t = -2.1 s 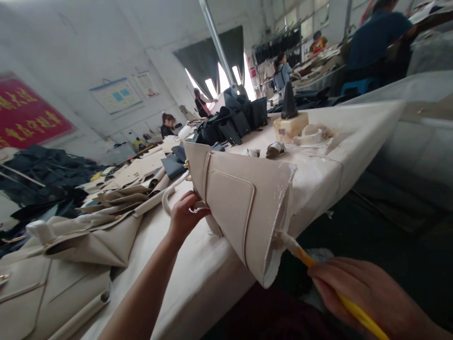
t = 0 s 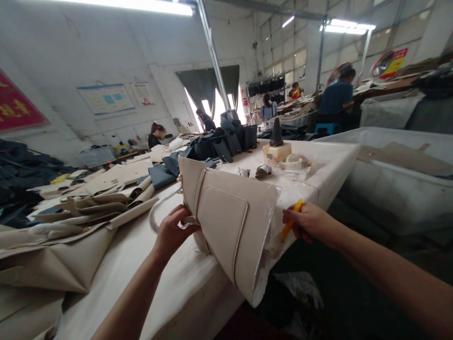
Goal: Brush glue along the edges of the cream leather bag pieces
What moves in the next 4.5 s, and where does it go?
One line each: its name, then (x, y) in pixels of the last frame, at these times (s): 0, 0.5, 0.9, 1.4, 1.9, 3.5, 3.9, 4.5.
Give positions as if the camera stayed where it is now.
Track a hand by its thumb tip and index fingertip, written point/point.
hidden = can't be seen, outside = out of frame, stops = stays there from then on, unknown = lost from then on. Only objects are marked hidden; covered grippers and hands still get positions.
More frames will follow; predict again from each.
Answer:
cream leather bag piece: (226, 225) (227, 223) (227, 225) (226, 227) (227, 228) (168, 215) (171, 239) (171, 233)
yellow-handled glue brush: (290, 222) (299, 219) (299, 217) (300, 234) (296, 197) (305, 160) stops
left hand: (199, 223)/(189, 226) (200, 222)/(191, 225) (199, 223)/(190, 225) (198, 223)/(191, 224) (198, 222)/(190, 225) (138, 204)/(130, 202) (154, 229)/(149, 224) (160, 289)/(180, 245)
right hand: (285, 208)/(287, 220) (295, 204)/(296, 216) (298, 198)/(297, 211) (300, 212)/(297, 229) (293, 184)/(294, 197) unknown

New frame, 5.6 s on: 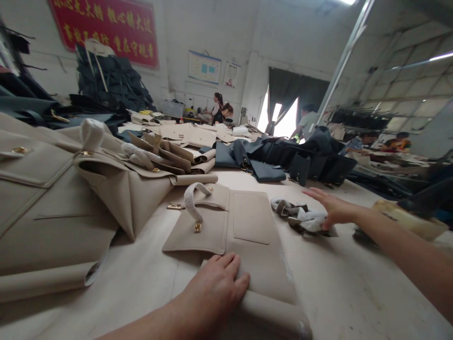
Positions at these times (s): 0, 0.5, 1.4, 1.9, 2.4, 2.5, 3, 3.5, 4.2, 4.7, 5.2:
cream leather bag piece: (237, 241) (233, 238) (232, 241) (232, 246) (244, 237) (244, 242) (244, 244) (243, 239) (240, 199) (284, 177) hidden
crumpled gray-white rag: (303, 217) (281, 181) (301, 276) (321, 287) (437, 293) (413, 271) (291, 183) (294, 286) outside outside outside
left hand: (239, 301)/(247, 280) (241, 294)/(246, 282) (232, 309)/(247, 290) (239, 310)/(236, 300) (239, 242)/(248, 231) (238, 254)/(248, 240) (242, 264)/(250, 250) (236, 249)/(241, 235) (201, 158)/(205, 162) (239, 33)/(249, 58) unknown
right hand: (322, 228)/(302, 195) (283, 192)/(282, 174) (344, 296)/(314, 287) (382, 339)/(337, 308) outside/(432, 277) (430, 295)/(418, 258) (308, 205)/(298, 197) (340, 333)/(317, 313) outside outside outside

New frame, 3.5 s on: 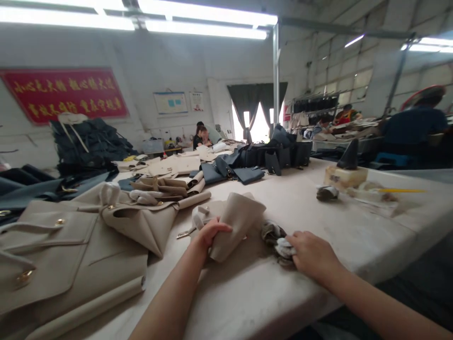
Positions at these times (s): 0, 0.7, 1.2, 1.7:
cream leather bag piece: (235, 225) (222, 199) (226, 180) hidden
crumpled gray-white rag: (279, 244) (399, 220) (374, 175) (365, 184)
left hand: (231, 231)/(234, 224) (192, 183)/(195, 185) (190, 148)/(197, 143) unknown
right hand: (302, 254)/(293, 252) (411, 231)/(402, 216) (382, 184)/(384, 173) (368, 194)/(368, 180)

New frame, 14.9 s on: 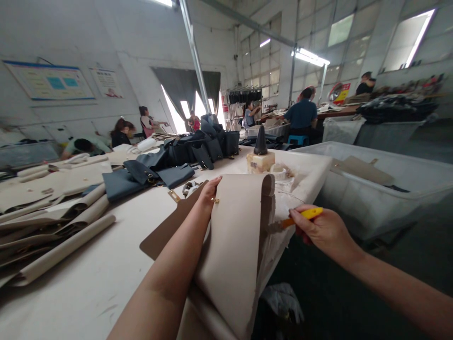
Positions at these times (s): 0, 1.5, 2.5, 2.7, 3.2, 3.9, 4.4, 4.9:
cream leather bag piece: (230, 246) (228, 250) (228, 245) (229, 245) (224, 246) (227, 205) (226, 228) (222, 233)
yellow-handled glue brush: (296, 219) (303, 288) (303, 311) (316, 274) (319, 305) (385, 267) (299, 261) (293, 259)
left hand: (224, 177)/(225, 175) (220, 180)/(223, 180) (220, 179)/(220, 179) (221, 180)/(220, 180) (220, 177)/(226, 180) (196, 145)/(204, 147) (194, 181)/(200, 180) (189, 194)/(194, 193)
right hand: (290, 213)/(290, 223) (294, 269)/(294, 290) (294, 294)/(299, 314) (306, 266)/(302, 271) (312, 293)/(311, 311) (387, 252)/(362, 257) (296, 242)/(300, 268) (284, 238)/(293, 264)

